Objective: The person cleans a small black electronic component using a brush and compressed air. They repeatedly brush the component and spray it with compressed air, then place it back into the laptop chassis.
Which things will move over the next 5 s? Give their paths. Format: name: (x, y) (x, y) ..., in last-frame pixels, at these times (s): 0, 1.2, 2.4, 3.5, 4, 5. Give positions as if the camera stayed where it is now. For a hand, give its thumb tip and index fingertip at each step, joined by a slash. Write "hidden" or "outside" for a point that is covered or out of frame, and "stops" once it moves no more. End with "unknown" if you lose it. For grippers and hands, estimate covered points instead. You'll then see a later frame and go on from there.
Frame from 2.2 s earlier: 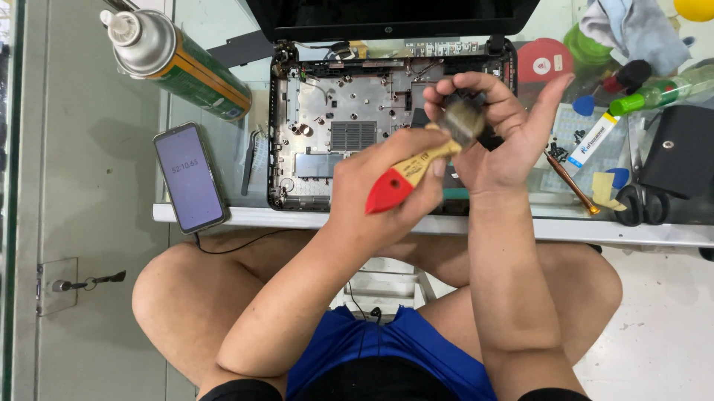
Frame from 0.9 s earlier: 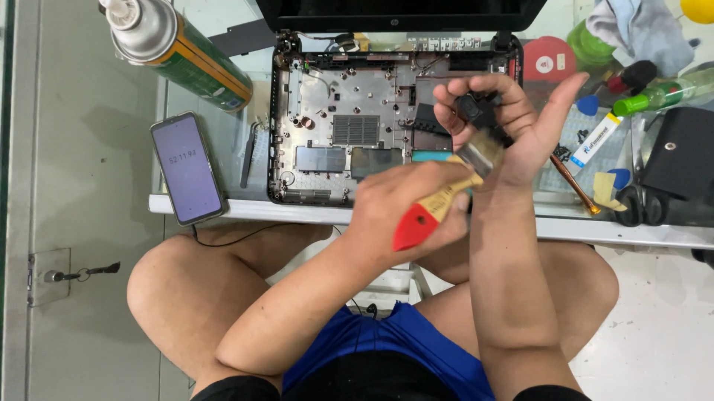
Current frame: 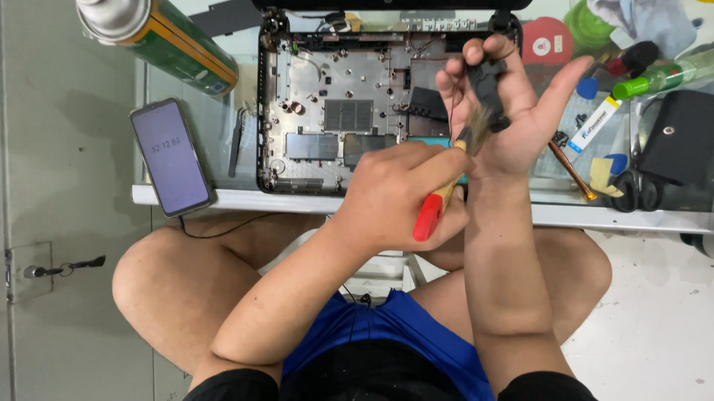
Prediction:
paintbrush with red-tipped wooden handle: (455, 167) (302, 256) (303, 252) (304, 254) (309, 254) (301, 249)
black wired laptop speaker assembly: (486, 89) (432, 105) (433, 102) (432, 108) (432, 108) (463, 98)
left hand: (448, 196)/(460, 176) (324, 245)/(334, 194) (322, 240)/(335, 191) (325, 241)/(334, 190) (330, 245)/(339, 191) (320, 233)/(346, 188)
right hand: (588, 68)/(488, 54) (509, 85)/(437, 70) (468, 74)/(443, 73) (644, 360)/(635, 324) (540, 356)/(510, 329) (477, 108)/(483, 81)

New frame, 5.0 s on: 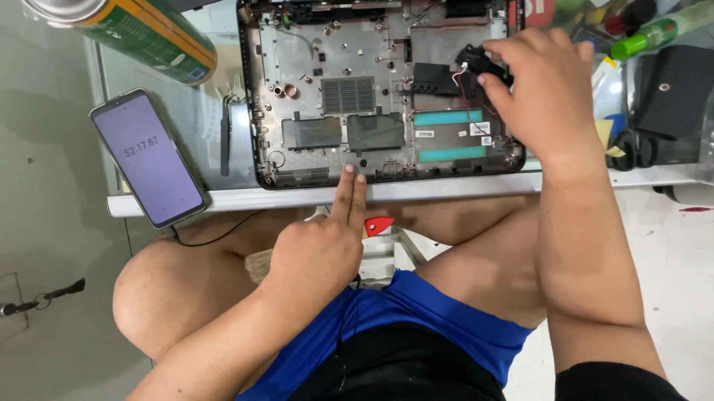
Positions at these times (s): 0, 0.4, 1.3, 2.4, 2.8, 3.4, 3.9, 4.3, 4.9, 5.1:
paintbrush with red-tipped wooden handle: (317, 247) (316, 247) (324, 246) (322, 246) (325, 245) (343, 234) (340, 240) (345, 237) stops
black wired laptop speaker assembly: (473, 70) (465, 62) (434, 70) (390, 54) (260, 94) (247, 103) (247, 108) stops
left hand: (334, 228)/(358, 178) (338, 226)/(357, 178) (343, 224)/(358, 178) (341, 224)/(357, 179) (349, 221)/(355, 177) (359, 222)/(368, 175) (355, 227)/(364, 177) (373, 230)/(368, 178) (385, 224)/(366, 183) (381, 223)/(375, 185)
right hand: (484, 79)/(489, 50) (478, 73)/(477, 31) (445, 77)/(441, 51) (403, 71)/(413, 39) (287, 111)/(274, 81) (277, 113)/(259, 90) (295, 99)/(287, 66) (128, 68)/outside (100, 29)/outside (100, 26)/outside

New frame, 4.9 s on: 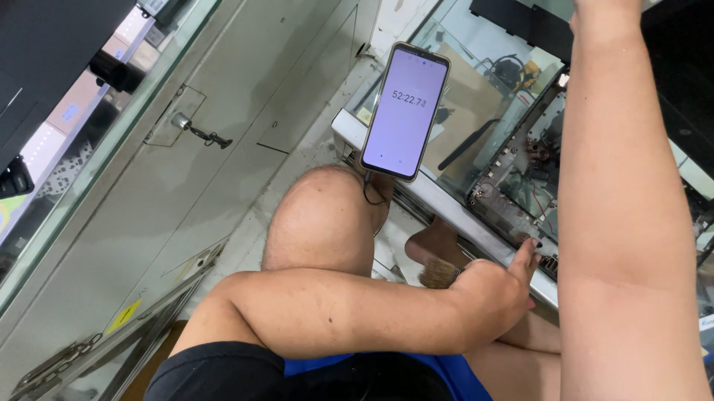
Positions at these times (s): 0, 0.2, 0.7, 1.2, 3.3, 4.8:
paintbrush with red-tipped wooden handle: (469, 285) (468, 283) (473, 286) (474, 285) (601, 72) (533, 93)
flat black plastic cover strip: (522, 22) (522, 22) (535, 22) (546, 21) (587, 36) (603, 50)
left hand: (526, 300)/(533, 258) (522, 296)/(535, 264) (501, 288)/(532, 271) (514, 295)/(534, 273) (579, 110)/(598, 89) (520, 110)/(531, 105)

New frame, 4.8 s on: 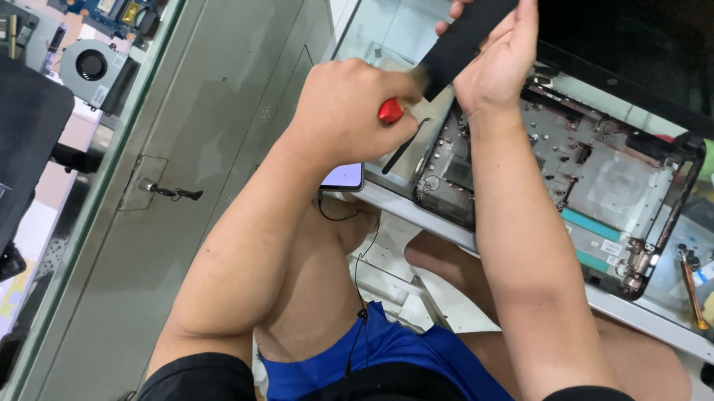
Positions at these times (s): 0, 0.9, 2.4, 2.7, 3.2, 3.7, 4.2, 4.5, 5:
paintbrush with red-tipped wooden handle: (404, 95) (355, 100) (378, 47) (405, 115) (355, 229) (352, 241) stops
black wired laptop speaker assembly: (508, 140) (508, 140) (508, 140) (508, 140) (508, 140) (508, 140) (508, 140) (508, 144) (537, 135)
flat black plastic cover strip: (466, 40) (464, 46) (395, 34) (398, 55) stops
left hand: (397, 112)/(408, 105) (380, 44)/(362, 104) (384, 67)/(372, 62) (408, 123)/(404, 122) (396, 228)/(427, 190) (404, 242)/(428, 198) (395, 240)/(429, 200) (397, 240)/(429, 200) (415, 245)/(428, 199)

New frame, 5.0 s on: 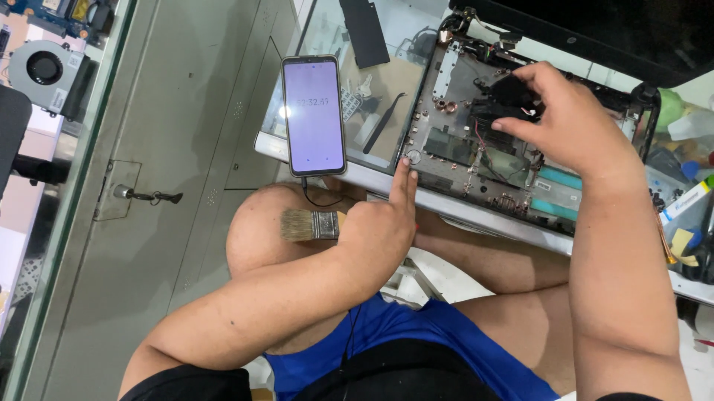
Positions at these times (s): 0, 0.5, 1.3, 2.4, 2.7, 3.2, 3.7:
paintbrush with red-tipped wooden handle: (346, 225) (357, 222) (360, 224) (394, 205) (500, 80) (528, 96) (540, 111)
black wired laptop speaker assembly: (507, 102) (360, 21) (352, 12) (381, 5) stops
left hand: (402, 222)/(410, 175) (388, 224)/(410, 175) (392, 223)/(410, 174) (437, 199)/(439, 153) (534, 56)/(493, 66) (540, 95)/(522, 95) (539, 118)/(537, 113)
right hand: (498, 126)/(515, 79) (368, 18)/outside (349, 20)/outside (637, 195)/(670, 172) (638, 193)/(667, 170) (635, 190)/(671, 168) (646, 191)/(669, 169)

